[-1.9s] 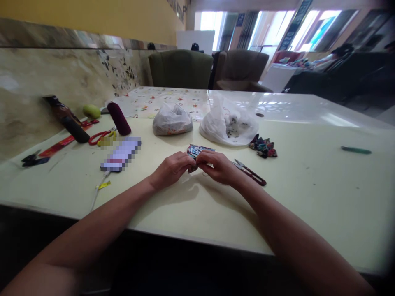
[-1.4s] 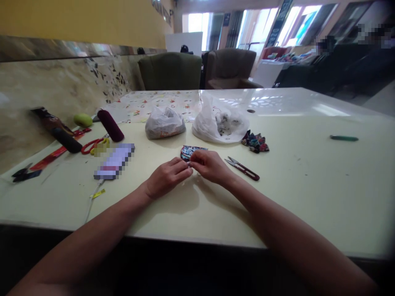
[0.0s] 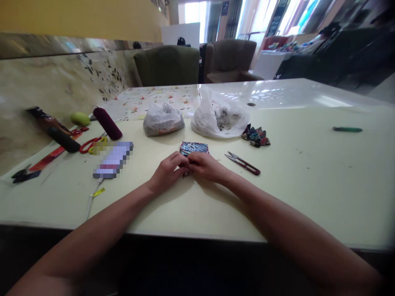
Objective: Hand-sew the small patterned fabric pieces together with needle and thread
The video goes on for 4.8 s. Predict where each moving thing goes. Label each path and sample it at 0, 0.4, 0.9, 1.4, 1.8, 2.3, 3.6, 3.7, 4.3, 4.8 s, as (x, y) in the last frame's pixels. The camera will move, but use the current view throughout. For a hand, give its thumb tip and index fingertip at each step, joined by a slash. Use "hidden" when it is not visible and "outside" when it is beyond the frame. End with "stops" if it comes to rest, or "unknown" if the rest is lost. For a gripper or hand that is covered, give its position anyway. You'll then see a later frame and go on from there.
small folded patterned fabric piece: (186, 170) (185, 171) (187, 171) (186, 171) (186, 171) (186, 171) (184, 161) (183, 161) (183, 158) (185, 156)
left hand: (187, 167)/(188, 167) (186, 167)/(185, 168) (185, 172)/(187, 172) (185, 171)/(186, 172) (185, 171)/(184, 173) (184, 170)/(181, 173) (187, 163)/(185, 158) (188, 162)/(187, 158) (188, 161)/(185, 156) (185, 156)/(182, 155)
right hand: (189, 165)/(191, 169) (192, 168)/(191, 170) (191, 169)/(190, 172) (191, 166)/(189, 171) (193, 168)/(190, 173) (190, 170)/(194, 173) (190, 160)/(191, 164) (190, 160)/(192, 163) (189, 157)/(188, 162) (192, 152)/(193, 154)

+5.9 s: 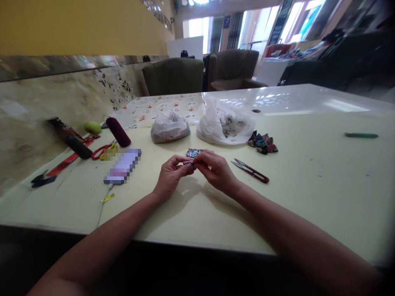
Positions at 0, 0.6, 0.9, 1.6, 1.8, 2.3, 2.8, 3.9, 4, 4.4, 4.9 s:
sewing needle with thread: hidden hidden hidden hidden hidden hidden hidden (197, 162) (194, 159) (200, 158) (220, 163)
left hand: (193, 165)/(190, 162) (193, 165)/(190, 164) (194, 166)/(191, 164) (193, 166)/(190, 164) (192, 165)/(190, 164) (191, 164)/(188, 165) (194, 167)/(192, 166) (190, 162)/(189, 165) (187, 161)/(187, 162) stops
right hand: (197, 163)/(196, 167) (196, 164)/(196, 168) (197, 165)/(198, 169) (197, 165)/(198, 167) (197, 165)/(199, 169) (199, 165)/(199, 169) (197, 166)/(199, 170) (198, 157)/(200, 169) (195, 159)/(197, 166) (201, 156)/(204, 161) (228, 160)/(226, 164)

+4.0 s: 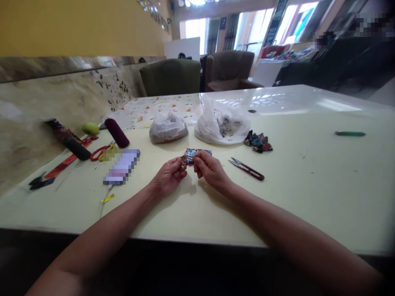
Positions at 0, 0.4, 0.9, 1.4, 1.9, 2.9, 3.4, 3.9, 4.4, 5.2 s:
small folded patterned fabric piece: (184, 163) (184, 162) (182, 162) (183, 163) (182, 161) (199, 180) (187, 168) (181, 159) (186, 162) (185, 164)
sewing needle with thread: (193, 159) (199, 157) (219, 162) (214, 163) (218, 160) (236, 141) (256, 134) (283, 126) (190, 160) (197, 154)
left hand: (186, 160)/(187, 162) (184, 158)/(184, 159) (185, 159)/(182, 159) (186, 159)/(183, 159) (184, 158)/(181, 157) (200, 178)/(200, 178) (188, 164)/(189, 164) (183, 155)/(182, 157) (188, 160)/(188, 160) (188, 160)/(187, 163)
right hand: (194, 158)/(196, 165) (200, 155)/(203, 160) (226, 159)/(224, 163) (219, 165)/(216, 166) (226, 161)/(224, 163) (240, 124)/(251, 124) unknown

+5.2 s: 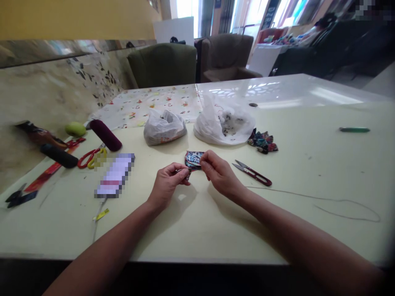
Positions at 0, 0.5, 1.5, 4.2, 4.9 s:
sewing needle with thread: (199, 162) (193, 168) (191, 169) (197, 129) (189, 165)
left hand: (189, 169)/(188, 172) (188, 169)/(187, 170) (188, 169)/(186, 170) (186, 168)/(183, 169) (184, 166)/(182, 166)
right hand: (201, 162)/(203, 167) (197, 167)/(196, 172) (196, 169)/(196, 174) (218, 111)/(200, 119) (194, 166)/(190, 170)

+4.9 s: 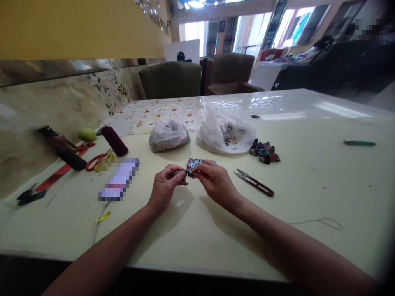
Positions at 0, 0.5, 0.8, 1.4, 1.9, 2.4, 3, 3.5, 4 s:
small folded patterned fabric piece: (184, 173) (184, 174) (184, 174) (183, 173) (182, 174) (184, 175) (185, 176) (187, 178) (190, 181)
left hand: (186, 172)/(184, 172) (186, 172)/(184, 172) (187, 172)/(184, 172) (186, 172)/(184, 172) (187, 174)/(186, 174) (188, 175)/(187, 176) (188, 175)/(187, 175) (189, 176)/(188, 176) (190, 180)/(190, 182)

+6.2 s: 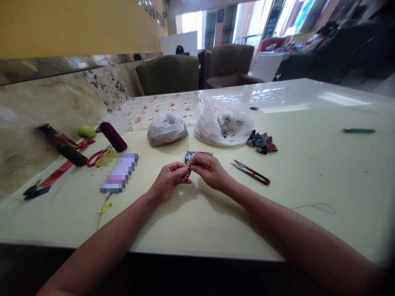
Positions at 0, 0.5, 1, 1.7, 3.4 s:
small folded patterned fabric piece: (188, 171) (186, 170) (175, 164) (162, 156) (160, 154)
sewing needle with thread: (189, 166) (186, 166) (177, 174) (291, 128) hidden
left hand: (187, 167)/(187, 170) (193, 171)/(190, 174) (187, 170)/(185, 172) (166, 153)/(165, 154) (162, 151)/(161, 152)
right hand: (191, 165)/(193, 170) (189, 171)/(187, 174) (183, 179)/(178, 182) (313, 113)/(330, 108) unknown

